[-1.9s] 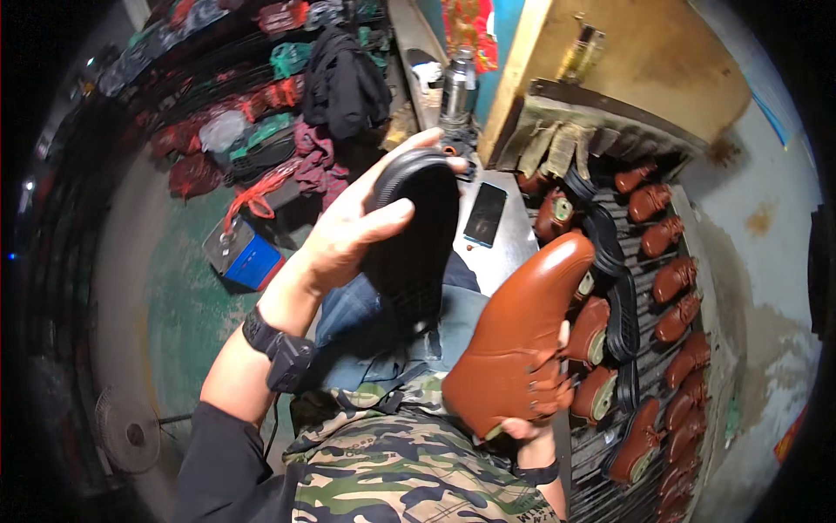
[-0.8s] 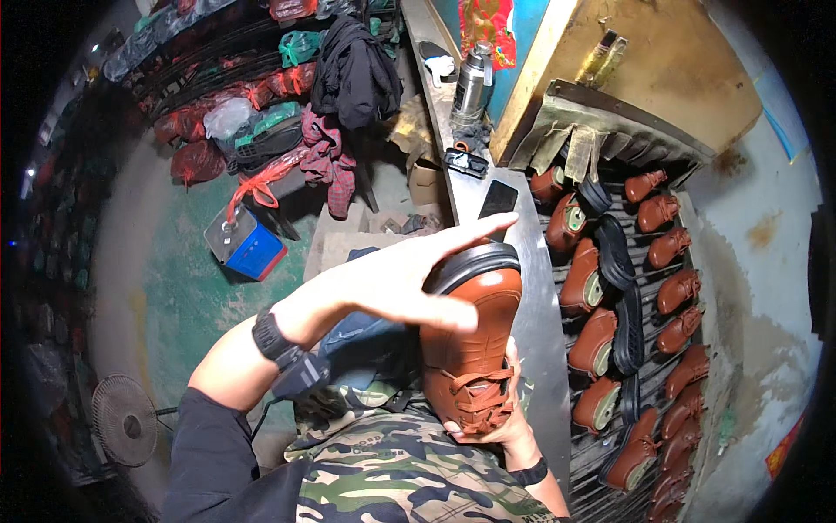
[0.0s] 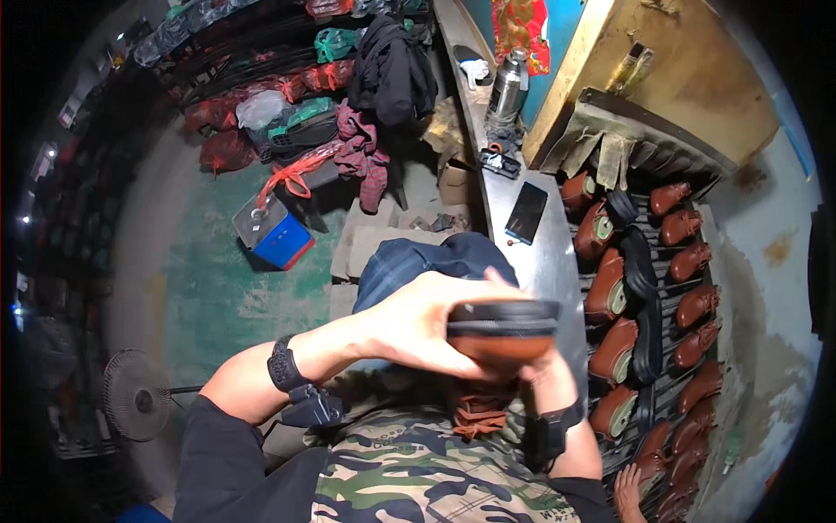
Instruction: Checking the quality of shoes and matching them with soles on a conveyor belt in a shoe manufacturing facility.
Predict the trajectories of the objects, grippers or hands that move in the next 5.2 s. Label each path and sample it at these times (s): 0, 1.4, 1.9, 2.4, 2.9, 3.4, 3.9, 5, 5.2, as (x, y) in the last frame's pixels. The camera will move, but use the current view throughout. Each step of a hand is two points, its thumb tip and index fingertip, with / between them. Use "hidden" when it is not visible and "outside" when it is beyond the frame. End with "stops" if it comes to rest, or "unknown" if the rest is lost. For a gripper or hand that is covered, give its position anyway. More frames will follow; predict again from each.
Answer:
brown leather shoe upper: (494, 366) (472, 279) (439, 303) (430, 294) (513, 329) (726, 398) (648, 434) (655, 448) (655, 448)
black rubber sole: (503, 318) (493, 293) (484, 319) (446, 332) (480, 303) (710, 387) hidden (636, 443) (636, 443)
black rubber sole: (645, 403) (645, 403) (645, 403) (645, 403) (645, 403) (645, 403) (645, 403) (433, 291) (438, 291)
black rubber sole: (649, 340) (649, 340) (649, 340) (649, 340) (649, 340) (649, 340) (649, 340) (646, 345) (561, 326)
left hand: (483, 374)/(524, 302) (465, 322)/(473, 241) (374, 297)/(362, 242) (478, 319)/(469, 263) (464, 270)/(478, 275) (455, 264)/(464, 260) (461, 256)/(467, 254) (416, 223)/(419, 213) (420, 227)/(416, 207)
right hand: (535, 291)/(492, 276) (498, 308)/(503, 264) (447, 392)/(428, 353) (467, 384)/(455, 362) (533, 353)/(520, 325) (705, 426)/(728, 435) (657, 425)/(664, 422) (603, 382)/(632, 358) (553, 370)/(574, 342)

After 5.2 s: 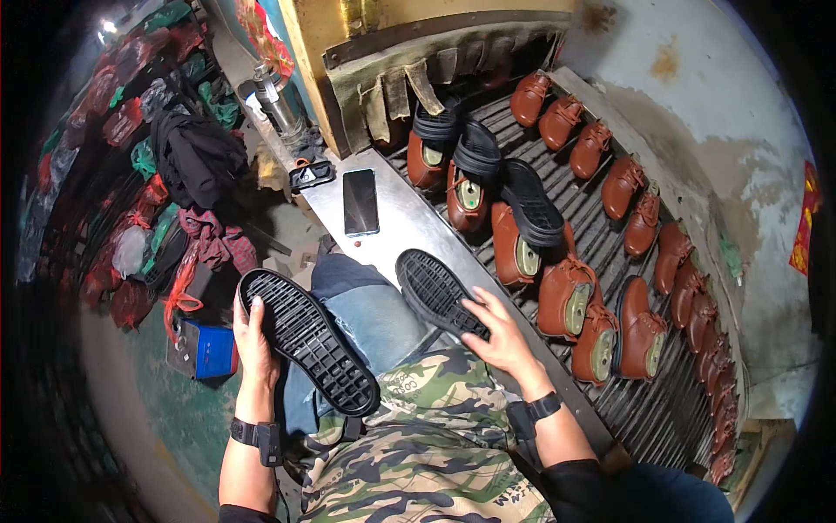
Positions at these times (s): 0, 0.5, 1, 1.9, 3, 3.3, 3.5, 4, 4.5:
brown leather shoe upper: (594, 345) (597, 340) (652, 286) (374, 344) (331, 385) (343, 381) (368, 373) (294, 325) (315, 291)
black rubber sole: (310, 341) (310, 343) (275, 318) (338, 262) (350, 296) (359, 311) (368, 297) (408, 307) (414, 337)
left hand: (257, 300)/(249, 281) (253, 305)/(254, 290) (196, 301)/(220, 226) (217, 271)/(306, 220) (332, 382)/(290, 309) (337, 388)/(296, 309) (345, 398)/(331, 322) (367, 410)/(400, 379) (338, 333)/(311, 298)
right hand: (474, 335)/(475, 297) (595, 348)/(612, 331) (666, 344)/(642, 275) (406, 436)/(406, 331) (330, 319)/(312, 291) (385, 281)/(344, 292) (386, 286)/(354, 300) (371, 232)/(321, 221) (378, 251)/(355, 268)

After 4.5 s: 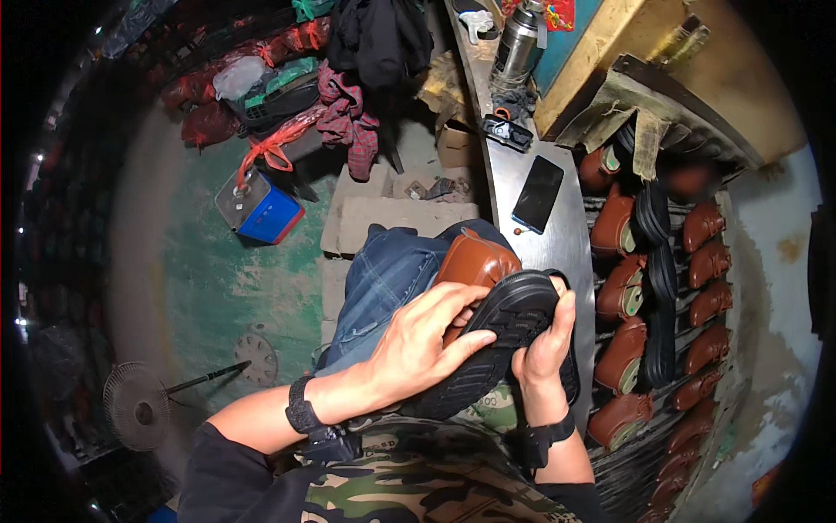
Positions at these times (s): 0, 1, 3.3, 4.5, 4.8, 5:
brown leather shoe upper: (473, 272) (461, 354) (652, 441) hidden hidden hidden
black rubber sole: (486, 340) (487, 491) hidden hidden hidden hidden
brown leather shoe upper: (619, 418) hidden (610, 435) (513, 352) stops
black rubber sole: (567, 353) (567, 353) (562, 373) (528, 333) (534, 331) (534, 327)
left hand: (487, 343)/(483, 291) (450, 473)/(441, 269) (471, 299)/(485, 190) (515, 219)/(577, 211) (540, 226)/(600, 231) (562, 255)/(598, 249)
right hand: (572, 294)/(532, 284) (485, 445)/(493, 397) (627, 437)/(639, 426) (472, 453)/(555, 367) (474, 440)/(562, 366) (472, 436)/(555, 361)

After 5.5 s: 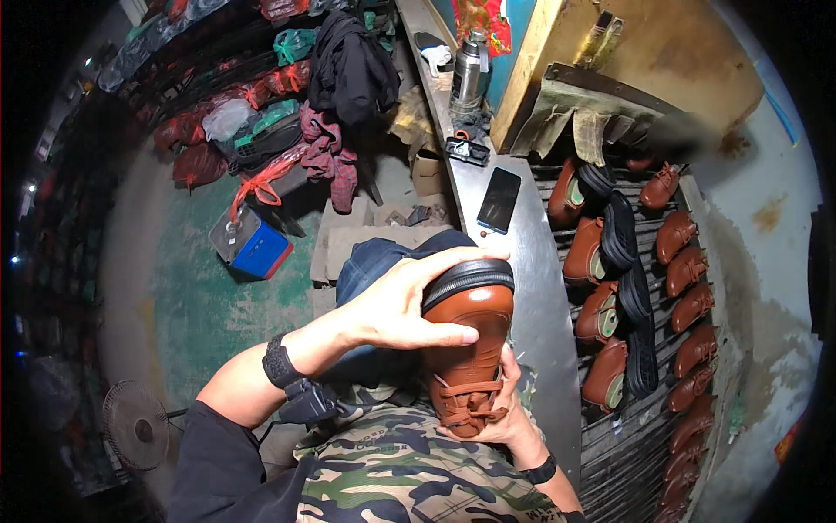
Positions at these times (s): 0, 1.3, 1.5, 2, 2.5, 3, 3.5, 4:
brown leather shoe upper: (468, 356) (448, 266) (451, 269) (438, 281) (411, 300) (405, 303) (484, 331) (443, 304)
black rubber sole: (468, 277) (464, 325) (472, 320) (459, 312) (458, 342) (424, 338) (439, 300) (411, 221)
left hand: (470, 346)/(491, 259) (461, 315)/(457, 277) (463, 319)/(463, 271) (442, 308)/(433, 236) (323, 315)/(314, 224) (465, 326)/(444, 246) (413, 241)/(455, 249) (424, 285)/(424, 193)
right hand: (440, 435)/(505, 346) (527, 275)/(499, 275) (491, 303)/(498, 274) (466, 309)/(473, 257) (417, 398)/(383, 353) (448, 387)/(437, 373) (490, 345)/(460, 318) (478, 376)/(515, 315)

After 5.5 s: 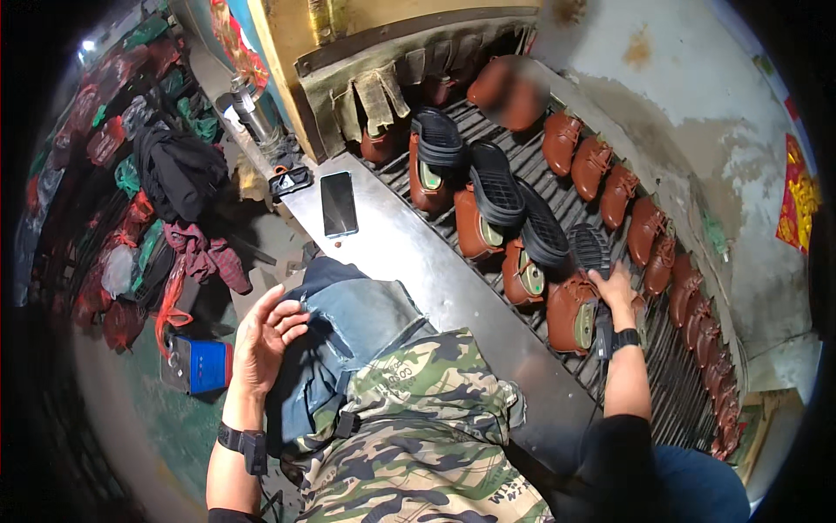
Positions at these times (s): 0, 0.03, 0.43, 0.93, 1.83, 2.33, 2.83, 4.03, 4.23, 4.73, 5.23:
brown leather shoe upper: (571, 314) (571, 314) (571, 314) (576, 321) (435, 303) (364, 341) (339, 350) (335, 364) (342, 366) (271, 334) (288, 287)
black rubber sole: (592, 255) (590, 255) (622, 245) (309, 316) (240, 299) (283, 288) (282, 288) (286, 308) (294, 309) (325, 331) (312, 330)
left hand: (247, 318)/(278, 288) (252, 319)/(282, 288) (285, 315)/(311, 287) (282, 329)/(310, 282) (203, 290)/(215, 189) (220, 260)/(298, 219) (249, 258)/(305, 225) (321, 370)/(307, 303) (332, 378)/(315, 315) (355, 401)/(375, 357) (317, 345)/(291, 316)
right hand: (598, 273)/(623, 259) (594, 277)/(620, 261) (621, 274)/(631, 274) (587, 304)/(605, 282) (507, 332)/(485, 239) (393, 429)/(379, 318) (389, 423)/(370, 316) (302, 326)/(284, 279) (327, 311)/(305, 258) (335, 225)/(299, 226) (340, 263)/(338, 284)

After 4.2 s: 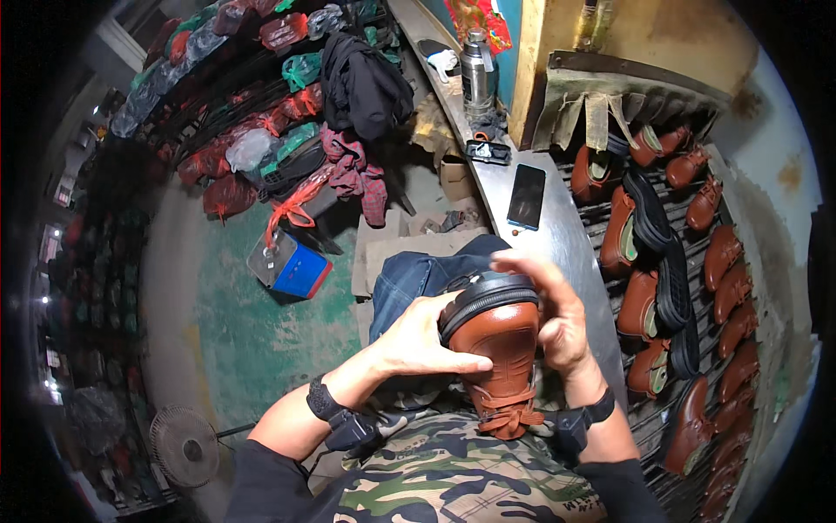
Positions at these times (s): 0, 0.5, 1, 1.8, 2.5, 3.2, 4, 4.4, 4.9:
brown leather shoe upper: (498, 363) (453, 304) (473, 263) (478, 268) (441, 327) (525, 325) (707, 391) stops
black rubber sole: (486, 292) (506, 331) (472, 304) (488, 272) (446, 337) (485, 299) hidden hidden (691, 380)
black rubber sole: (683, 352) (683, 352) (683, 352) (683, 352) (683, 352) (683, 352) (683, 352) (707, 345) (485, 289)
left hand: (486, 371)/(492, 304) (506, 405)/(556, 378) (479, 331)/(468, 293) (487, 332)/(473, 237) (394, 331)/(377, 292) (458, 259)/(485, 268) (474, 361)/(483, 346) (509, 289)/(516, 282) (467, 218)/(470, 210)
right hand: (536, 316)/(520, 249) (584, 245)/(518, 214) (542, 269)/(521, 284) (512, 306)/(509, 253) (495, 395)/(473, 384) (545, 344)/(517, 320) (712, 402)/(721, 396) (700, 353)/(710, 339) (652, 312)/(685, 276)

